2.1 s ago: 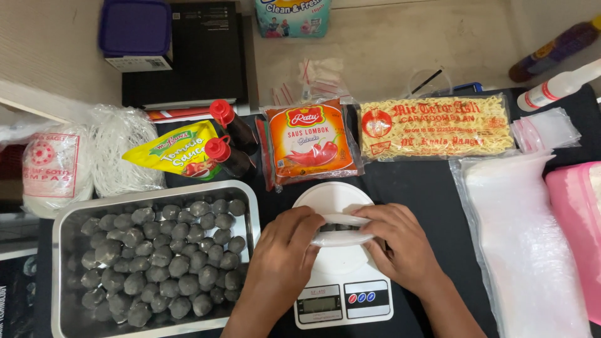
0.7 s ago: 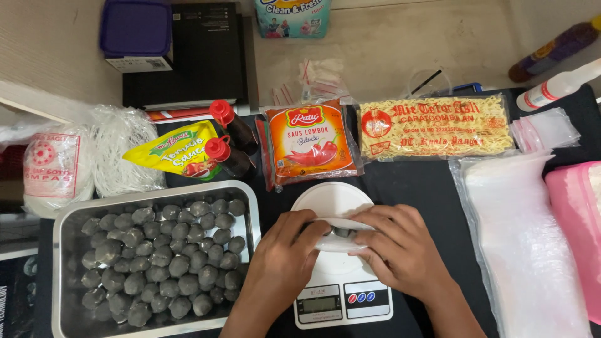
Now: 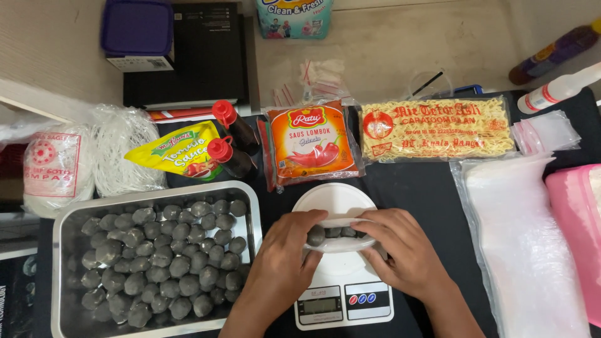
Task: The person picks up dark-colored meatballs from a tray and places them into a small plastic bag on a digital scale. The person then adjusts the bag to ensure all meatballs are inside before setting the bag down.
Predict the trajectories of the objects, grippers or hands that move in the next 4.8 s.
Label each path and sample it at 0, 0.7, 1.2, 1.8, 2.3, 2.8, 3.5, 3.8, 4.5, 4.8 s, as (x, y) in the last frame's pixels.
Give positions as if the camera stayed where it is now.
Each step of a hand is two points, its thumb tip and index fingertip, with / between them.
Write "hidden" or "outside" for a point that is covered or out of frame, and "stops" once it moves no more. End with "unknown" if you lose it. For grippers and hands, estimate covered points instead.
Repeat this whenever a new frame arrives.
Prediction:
dark meatball: hidden hidden hidden hidden hidden hidden (258, 231) (279, 237) hidden hidden
left hand: (315, 253)/(324, 215) (302, 260)/(310, 220) (172, 233)/(141, 224) (156, 232)/(114, 227) (206, 225)/(198, 203) (203, 220)/(201, 201) (244, 234)/(254, 219) (271, 248)/(272, 221) (360, 243)/(347, 232) (350, 239)/(358, 233)
right hand: (360, 249)/(354, 225) (365, 245)/(356, 230) (367, 246)/(357, 231) (366, 245)/(356, 232) (366, 245)/(355, 230) (367, 245)/(356, 232) (362, 248)/(356, 237) (353, 257)/(358, 242) (360, 252)/(367, 240) (358, 250)/(362, 237)

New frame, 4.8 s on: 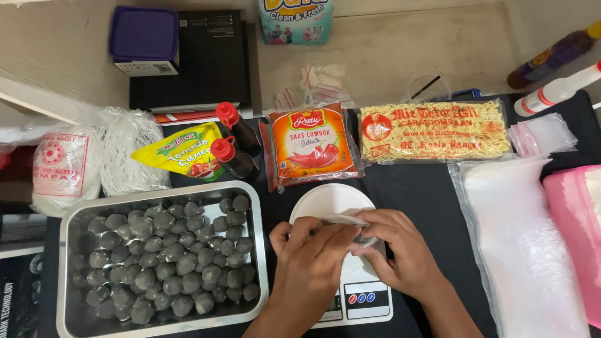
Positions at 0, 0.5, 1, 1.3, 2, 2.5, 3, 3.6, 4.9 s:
dark meatball: (240, 203) (240, 203) (240, 203) (240, 203) (240, 203) (240, 203) (240, 203) (240, 203) (248, 217)
left hand: (349, 237)/(356, 231) (340, 247)/(335, 232) (327, 238)/(326, 224) (329, 242)/(329, 223) (322, 243)/(327, 218) (311, 248)/(328, 211) (318, 259)/(323, 214) (243, 227)/(228, 213) (247, 232)/(242, 209)
right hand: (357, 249)/(361, 236) (359, 245)/(355, 237) (357, 244)/(355, 233) (364, 242)/(360, 230) (364, 245)/(361, 235) (365, 245)/(355, 218) (369, 240)/(357, 225) (365, 240)/(356, 225) (364, 241)/(355, 223)

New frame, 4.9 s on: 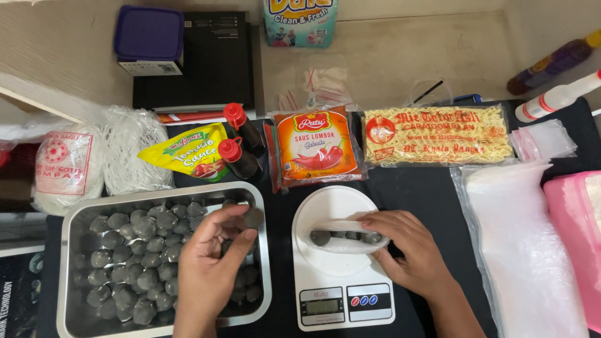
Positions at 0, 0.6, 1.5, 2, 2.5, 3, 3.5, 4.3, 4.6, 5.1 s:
small clear plastic bag of meatballs: (347, 238) (355, 236) (355, 236) (352, 237) (346, 236) (346, 235) (344, 234) (346, 235) (355, 237) (361, 236)
dark meatball: (254, 218) (342, 232) (341, 234) (340, 236) (339, 234) (339, 234) (339, 234) (339, 233) hidden hidden
dark meatball: (244, 218) (244, 218) (244, 218) (244, 218) (243, 219) (240, 214) (247, 217) (275, 224) (344, 243) hidden
left hand: (253, 233)/(248, 209) (335, 247)/(347, 236) (344, 247)/(350, 229) (345, 251)/(347, 224) (241, 228)/(239, 211) (242, 224)/(235, 205) (250, 228)/(241, 212) (272, 239)/(268, 213) (341, 257)/(343, 242) (359, 250)/(360, 232)
right hand: (369, 243)/(360, 225) (375, 244)/(361, 238) (367, 252)/(364, 243) (364, 252)/(365, 244) (364, 252)/(365, 245) (364, 252)/(365, 245) (363, 251)/(365, 244) (362, 252)/(369, 238) (362, 254)/(371, 237) (367, 253)/(367, 241)

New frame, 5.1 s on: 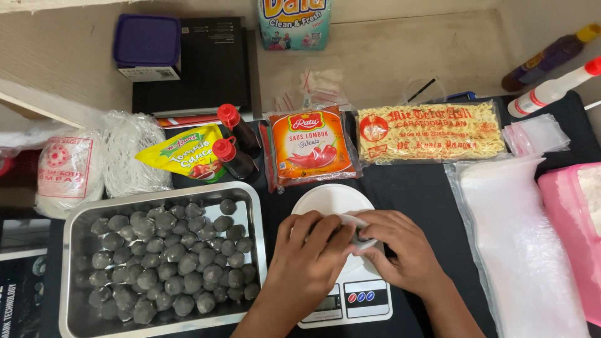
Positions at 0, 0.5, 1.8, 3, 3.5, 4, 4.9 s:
small clear plastic bag of meatballs: (353, 231) (347, 229) (347, 234) (334, 208) stops
left hand: (350, 245)/(351, 227) (352, 251)/(348, 224) (333, 248)/(333, 231) (321, 238)/(320, 222) (312, 239)/(316, 226) (310, 239)/(316, 234) (303, 233)/(313, 226)
right hand: (360, 248)/(360, 237) (365, 243)/(361, 237) (362, 245)/(357, 236) (362, 239)/(353, 230) (369, 232)/(363, 218) (372, 233)/(361, 222) (378, 230)/(359, 220)

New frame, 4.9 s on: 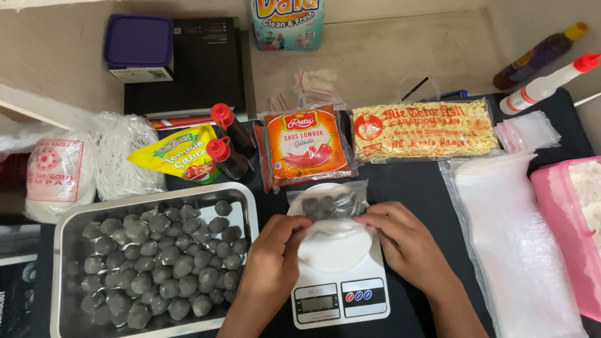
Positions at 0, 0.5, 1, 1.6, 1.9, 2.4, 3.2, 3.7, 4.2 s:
small clear plastic bag of meatballs: (332, 208) (333, 209) (332, 210) (334, 212) (335, 216) (335, 215) (342, 238) (349, 254) (342, 254)
left hand: (299, 232)/(309, 225) (306, 241)/(309, 237) (313, 239)/(307, 228) (306, 243)/(305, 235) (297, 243)/(300, 235) (301, 245)/(321, 231) (324, 253)/(322, 239) (320, 264)/(337, 234) (318, 261)/(334, 236)
right hand: (375, 228)/(356, 219) (367, 230)/(363, 229) (360, 234)/(353, 225) (363, 235)/(375, 233) (368, 236)/(364, 234) (367, 237)/(351, 234) (375, 248)/(363, 237) (394, 253)/(378, 230) (355, 252)/(341, 236)

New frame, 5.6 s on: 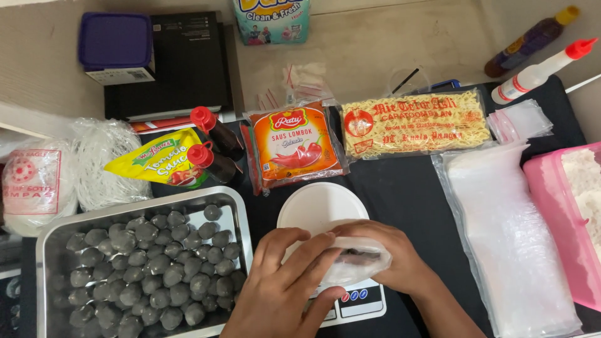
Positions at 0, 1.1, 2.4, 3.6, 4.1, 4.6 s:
small clear plastic bag of meatballs: (347, 260) (342, 258) (337, 253) (340, 268) (359, 256) (355, 267)
left hand: (344, 289)/(339, 248) (316, 269)/(324, 254) (321, 267)/(305, 246) (324, 287)/(314, 228) (353, 288)/(357, 249) (355, 281)/(356, 270)
right hand: (338, 261)/(335, 238) (371, 291)/(370, 261) (366, 276)/(376, 264) (339, 272)/(331, 246) (339, 263)/(332, 244) (339, 268)/(332, 244)

